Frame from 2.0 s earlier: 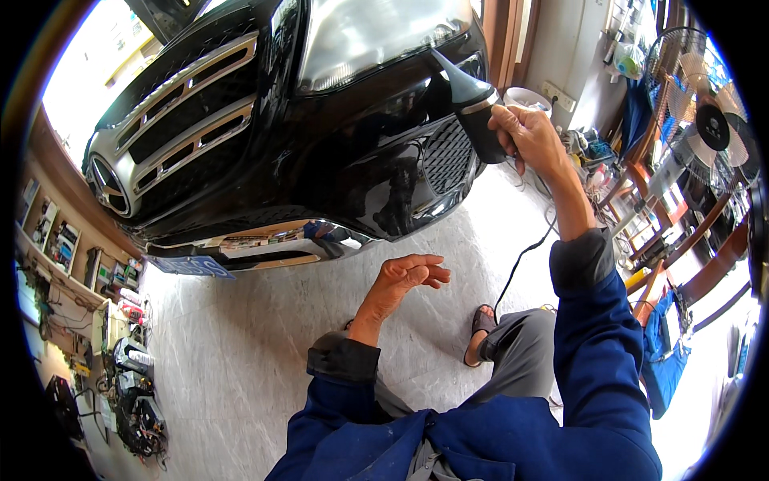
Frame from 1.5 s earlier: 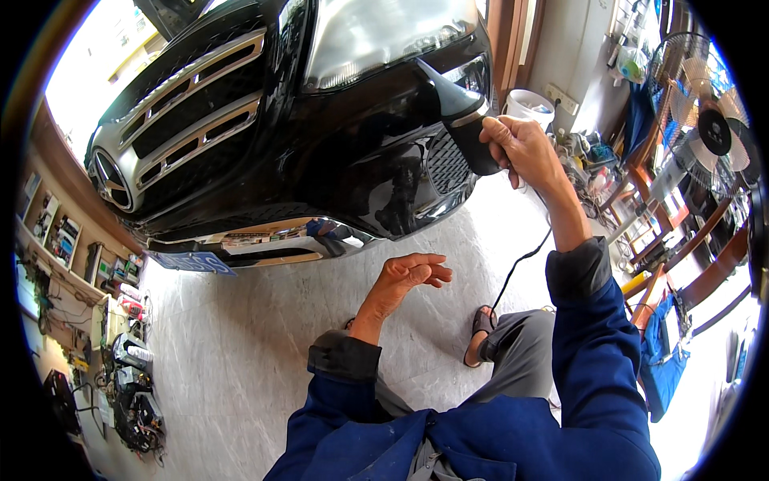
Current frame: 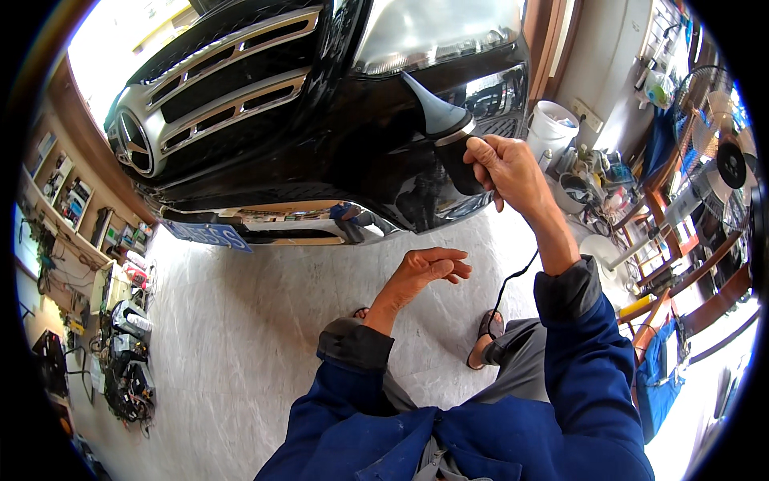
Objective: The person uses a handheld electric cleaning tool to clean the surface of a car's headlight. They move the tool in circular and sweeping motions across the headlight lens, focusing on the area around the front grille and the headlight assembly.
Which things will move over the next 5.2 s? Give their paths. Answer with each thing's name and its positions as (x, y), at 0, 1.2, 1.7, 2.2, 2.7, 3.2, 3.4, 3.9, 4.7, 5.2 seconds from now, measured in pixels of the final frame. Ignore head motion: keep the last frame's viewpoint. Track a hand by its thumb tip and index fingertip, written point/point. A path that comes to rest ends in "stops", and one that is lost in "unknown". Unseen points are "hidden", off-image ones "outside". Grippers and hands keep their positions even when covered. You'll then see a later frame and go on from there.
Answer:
black electric vapor cup with blue nozzle: (453, 136) (441, 134) (415, 136) (434, 130) (434, 129) (412, 117) (419, 115) (441, 120) (463, 123) (426, 110)
right hand: (469, 139)/(469, 166) (457, 143)/(455, 167) (428, 146)/(429, 172) (447, 140)/(446, 165) (448, 141)/(446, 165) (426, 128)/(426, 155) (433, 127)/(431, 153) (455, 131)/(450, 156) (477, 132)/(470, 155) (440, 119)/(436, 146)

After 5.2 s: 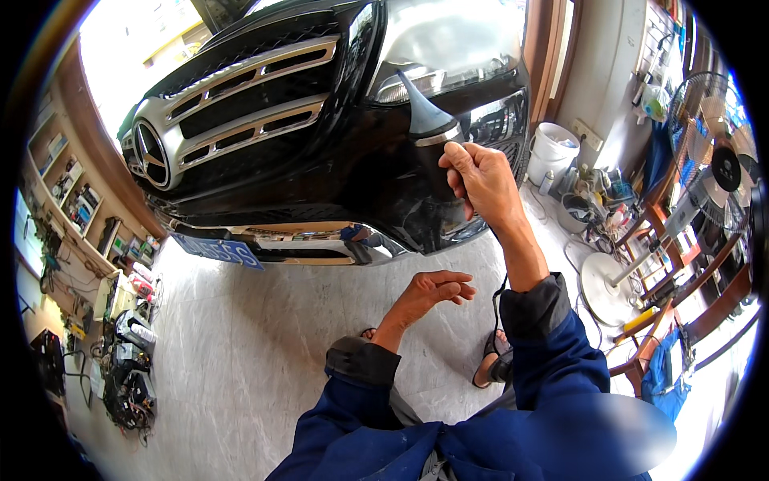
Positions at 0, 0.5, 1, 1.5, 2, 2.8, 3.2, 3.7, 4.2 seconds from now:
black electric vapor cup with blue nozzle: (435, 137) (436, 130) (458, 137) (476, 144) (490, 141) (452, 128) (467, 127) (489, 131) (506, 134)
right hand: (448, 145)/(444, 170) (447, 138)/(443, 163) (472, 145)/(465, 169) (490, 152)/(481, 173) (504, 147)/(495, 169) (464, 133)/(460, 158) (480, 134)/(474, 158) (502, 138)/(496, 162) (517, 140)/(510, 162)

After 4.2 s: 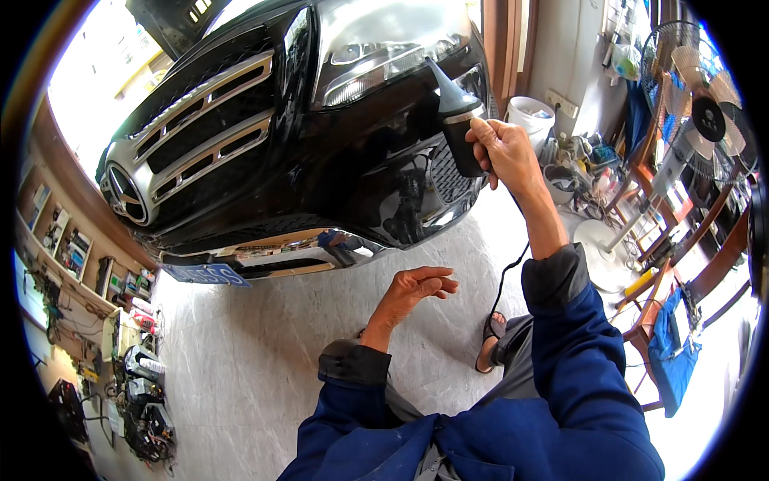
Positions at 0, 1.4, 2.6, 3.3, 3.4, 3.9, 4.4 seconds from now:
black electric vapor cup with blue nozzle: (461, 115) (448, 104) (485, 94) (471, 94) (466, 95) (439, 104) (429, 102)
right hand: (473, 120)/(470, 144) (462, 107)/(462, 134) (497, 92)/(494, 115) (486, 94)/(484, 118) (481, 96)/(480, 120) (455, 105)/(458, 134) (445, 101)/(450, 131)

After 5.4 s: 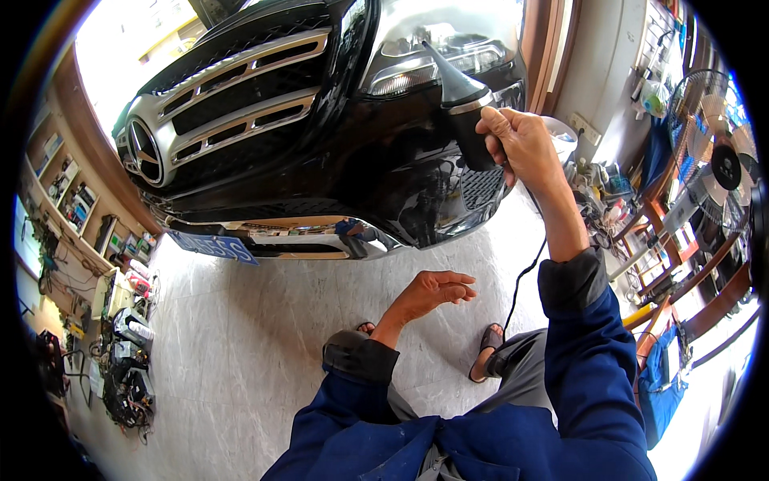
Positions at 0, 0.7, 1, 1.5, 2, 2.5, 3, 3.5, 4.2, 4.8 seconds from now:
black electric vapor cup with blue nozzle: (467, 106) (430, 111) (433, 104) (458, 95) (479, 94) (483, 91) (462, 85) (436, 91) (445, 80) (468, 81)
right hand: (484, 109)/(482, 136) (444, 112)/(448, 143) (448, 105)/(451, 134) (474, 97)/(472, 124) (496, 96)/(491, 121) (500, 92)/(495, 117) (479, 86)/(474, 113) (451, 89)/(451, 118) (460, 78)/(460, 107) (485, 80)/(480, 106)

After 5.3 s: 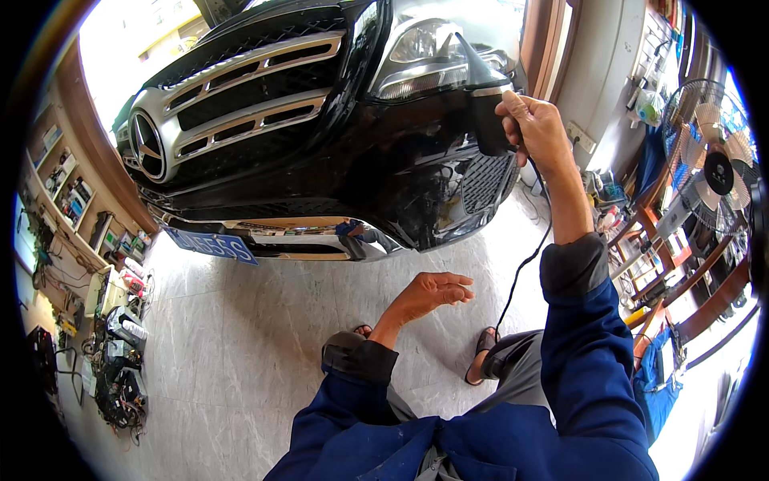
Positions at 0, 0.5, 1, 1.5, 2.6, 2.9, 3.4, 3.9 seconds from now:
black electric vapor cup with blue nozzle: (489, 91) (471, 81) (451, 75) (445, 67) (474, 71) (481, 78) (454, 78) (445, 106)
right hand: (505, 91)/(497, 113) (486, 78)/(482, 102) (465, 72)/(466, 100) (459, 63)/(459, 89) (489, 67)/(485, 91) (497, 74)/(492, 99) (473, 75)/(470, 101) (462, 101)/(464, 131)

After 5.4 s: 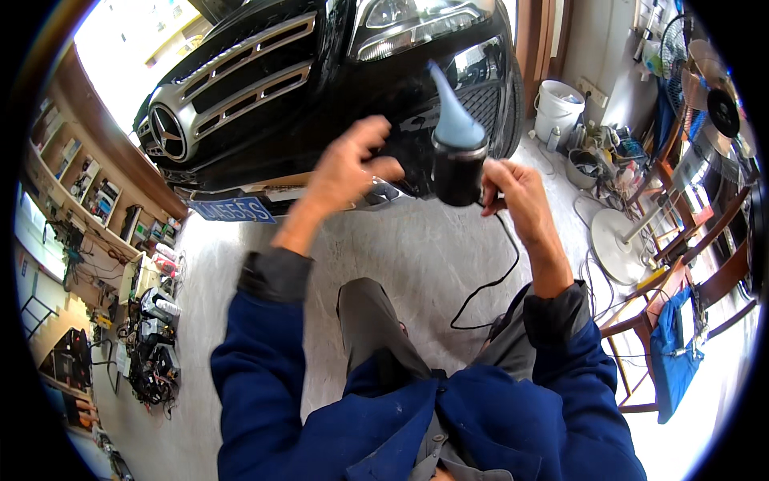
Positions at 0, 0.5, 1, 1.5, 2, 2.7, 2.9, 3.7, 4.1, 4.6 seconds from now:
black electric vapor cup with blue nozzle: (459, 147) (477, 90) (482, 79) (460, 74) (459, 61) (444, 44) (433, 39) (476, 66) (479, 73) (471, 97)
left hand: (396, 164)/(383, 121) outside outside outside/(282, 2) outside/(287, 1) outside/(290, 2) outside/(290, 2) outside outside/(272, 8) (295, 0)/(288, 19)
right hand: (487, 161)/(482, 186) (489, 95)/(487, 117) (493, 83)/(492, 104) (474, 79)/(476, 101) (473, 63)/(475, 87) (456, 45)/(463, 68) (448, 41)/(455, 63) (495, 71)/(493, 91) (506, 82)/(504, 104) (489, 112)/(489, 131)

